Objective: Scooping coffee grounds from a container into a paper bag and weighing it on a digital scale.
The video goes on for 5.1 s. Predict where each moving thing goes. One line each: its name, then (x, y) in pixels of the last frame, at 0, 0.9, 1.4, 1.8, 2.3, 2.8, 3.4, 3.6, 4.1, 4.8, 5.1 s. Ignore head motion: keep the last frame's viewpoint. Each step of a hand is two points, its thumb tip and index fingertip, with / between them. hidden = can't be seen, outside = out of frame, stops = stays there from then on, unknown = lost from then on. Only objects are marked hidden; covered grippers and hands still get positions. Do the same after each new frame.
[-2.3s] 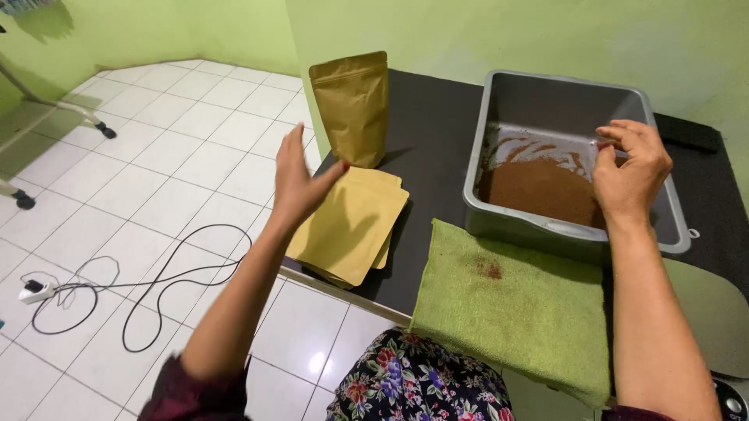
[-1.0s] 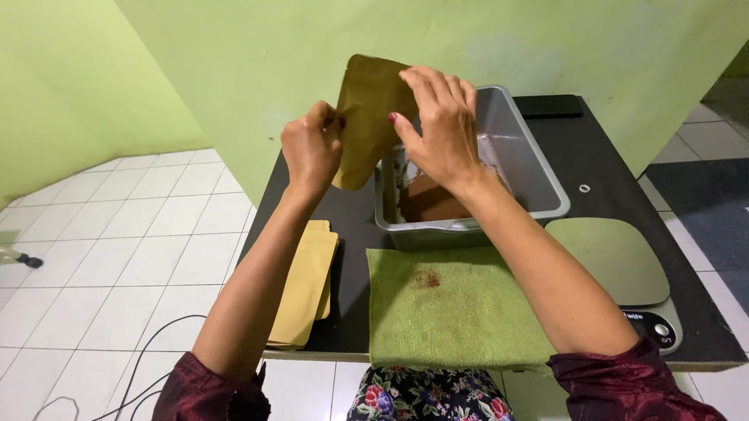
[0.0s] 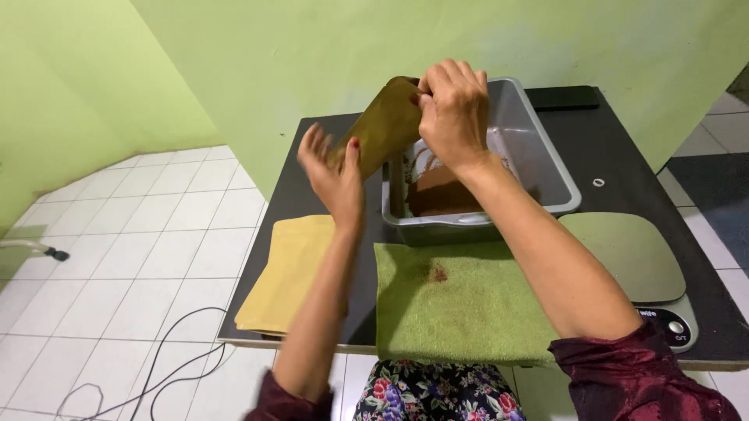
kraft paper pouch: (380, 126) (421, 132) (436, 125) (468, 123) (483, 106) (488, 100) (484, 101) (472, 93) (475, 96) (466, 117) (469, 128)
left hand: (355, 141)/(316, 126) (369, 102)/(357, 124) (422, 96)/(377, 102) (474, 110)/(425, 85) (436, 96)/(435, 83) (442, 102)/(428, 79) (436, 132)/(438, 123) (427, 130)/(434, 125) (436, 132)/(440, 126) (407, 104)/(423, 94) (447, 119)/(447, 103)
right hand: (432, 90)/(425, 96) (473, 141)/(473, 141) (474, 151)/(502, 132) (501, 151)/(496, 125) (515, 128)/(509, 108) (519, 120)/(515, 113) (515, 119)/(506, 116) (497, 135)/(495, 134) (504, 136)/(494, 135) (513, 125)/(501, 118) (509, 127)/(499, 121)

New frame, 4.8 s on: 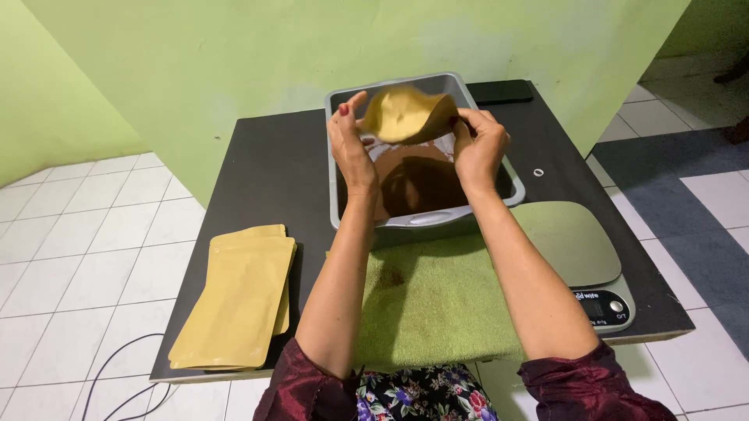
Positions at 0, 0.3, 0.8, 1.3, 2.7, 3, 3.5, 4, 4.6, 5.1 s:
kraft paper pouch: (407, 115) (411, 126) (414, 128) (416, 122) (421, 122) (388, 104) (353, 90) (209, 282) (318, 391) outside
left hand: (346, 102)/(364, 90) (389, 117)/(388, 100) (395, 129)/(401, 112) (372, 107)/(373, 90) (382, 131)/(387, 119) (359, 119)/(359, 109) (320, 117)/(319, 105) (164, 303)/(159, 283) outside/(283, 419) outside
right hand: (457, 121)/(445, 114) (453, 123)/(443, 117) (454, 118)/(450, 121) (459, 115)/(453, 117) (459, 112)/(465, 89) (414, 123)/(424, 109) (414, 119)/(419, 111) (409, 127)/(410, 127) (366, 341)/(343, 328) outside

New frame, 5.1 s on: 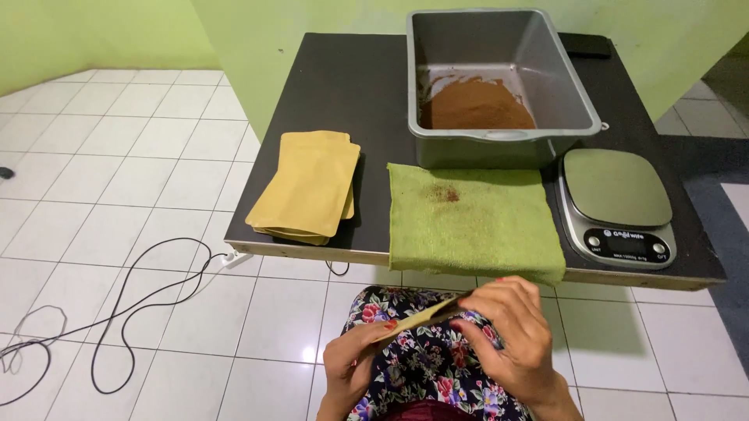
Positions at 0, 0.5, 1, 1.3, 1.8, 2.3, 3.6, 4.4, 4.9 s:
kraft paper pouch: (415, 319) (443, 332) (440, 348) (430, 340) (437, 315) (427, 318) (432, 374) (448, 365) (430, 371)
left hand: (384, 344)/(392, 329) (402, 337)/(407, 325) (407, 327)/(414, 334) (395, 319)/(403, 320) (386, 299)/(401, 302) (375, 296)/(421, 306) (388, 301)/(420, 318) (408, 313)/(421, 335) (461, 393)/(410, 305)
right hand: (454, 321)/(461, 307) (485, 344)/(480, 343) (482, 354)/(479, 349) (471, 349)/(472, 347) (459, 342)/(468, 313) (459, 352)/(459, 353) (429, 317)/(431, 324) (428, 348)/(424, 330) (439, 337)/(433, 343)

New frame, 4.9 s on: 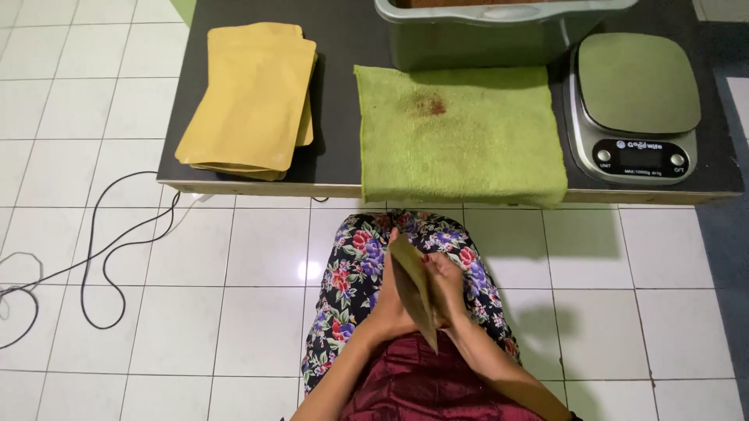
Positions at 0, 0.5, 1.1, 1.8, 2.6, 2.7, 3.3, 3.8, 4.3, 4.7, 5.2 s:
kraft paper pouch: (413, 289) (409, 295) (433, 313) (444, 263) (446, 262) (446, 258) (445, 263) (504, 264) (387, 69) (396, 44) (389, 36)
left hand: (444, 309)/(389, 226) (430, 293)/(382, 236) (438, 310)/(416, 245) (368, 287)/(399, 246) (397, 277)/(401, 267) (395, 278)/(399, 264) (411, 298)/(374, 242) (467, 328)/(520, 214) (370, 87)/(405, 29) (413, 50)/(411, 10) (458, 129)/(420, 41)
right hand: (423, 256)/(416, 261) (451, 270)/(458, 242) (469, 323)/(452, 319) (501, 264)/(498, 262) (514, 263)/(515, 273) (512, 269)/(513, 275) (515, 291)/(529, 303) (538, 252)/(556, 259) (467, 89)/(461, 82) (457, 89)/(459, 79) (527, 56)/(511, 40)

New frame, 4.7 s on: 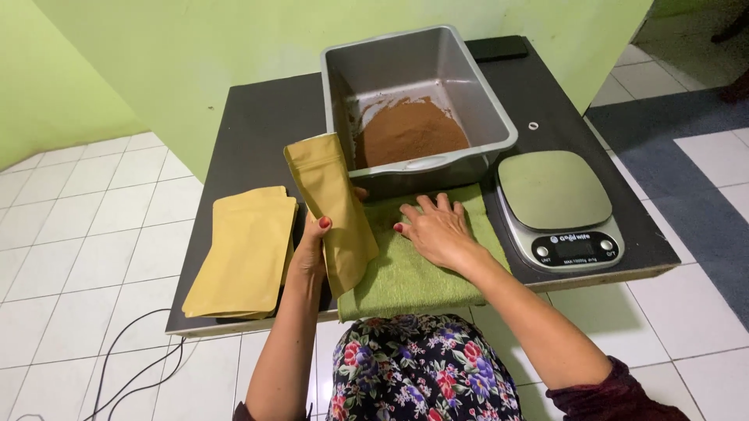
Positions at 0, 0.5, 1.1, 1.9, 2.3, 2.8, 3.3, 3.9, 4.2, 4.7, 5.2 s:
kraft paper pouch: (334, 213) (327, 208) (318, 231) (323, 229) (331, 224) (330, 227) (332, 220) (333, 218) (332, 215) (333, 214) (348, 214)
white plastic spoon: hidden hidden hidden hidden (442, 151) (410, 135) (404, 123) (414, 132) (408, 99) (455, 136) (456, 128)
left hand: (344, 220)/(345, 182) (396, 272)/(354, 205) (392, 270)/(316, 201) (393, 252)/(316, 194) (398, 261)/(314, 209) (397, 263)/(344, 216) (397, 254)/(330, 205) (396, 253)/(316, 203) (395, 250)/(314, 201) (397, 253)/(310, 203) (404, 264)/(313, 201)
right hand: (402, 223)/(406, 210) (436, 210)/(425, 195) (444, 163)/(452, 150) (447, 163)/(446, 162) (456, 136)/(453, 147) (437, 102)/(426, 99) (424, 134)/(428, 136) (389, 110)/(400, 109) (407, 67)/(408, 66) (465, 123)/(460, 119) (471, 112)/(469, 114)

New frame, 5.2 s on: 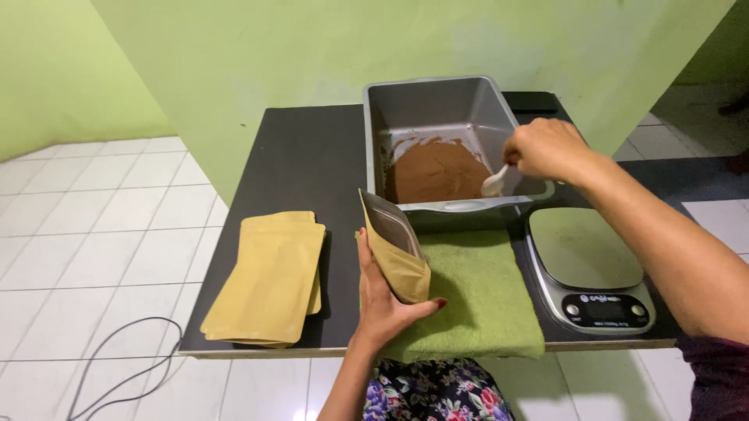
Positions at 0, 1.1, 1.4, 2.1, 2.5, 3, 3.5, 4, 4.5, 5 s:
kraft paper pouch: (396, 248) (396, 247) (381, 245) (388, 240) (415, 223) (435, 216) (441, 215) (430, 215) (413, 225) (401, 243)
white plastic spoon: (501, 175) (458, 144) (470, 145) (461, 173) (472, 154) (503, 132) (495, 155) (465, 168) (470, 142) (464, 141)
left hand: (446, 306)/(361, 230) (441, 298)/(363, 231) (432, 285)/(348, 232) (428, 277)/(354, 222) (447, 261)/(382, 210) (460, 253)/(401, 204) (464, 251)/(405, 201) (461, 252)/(393, 199) (465, 260)/(372, 195) (448, 256)/(388, 218)
right hand: (519, 163)/(515, 164) (505, 154)/(499, 145) (505, 154)/(506, 150) (481, 173)/(477, 179) (503, 152)/(490, 161) (554, 126)/(539, 135) (543, 140)/(521, 156) (515, 138)/(494, 154) (513, 143)/(505, 145) (492, 155)/(493, 149)

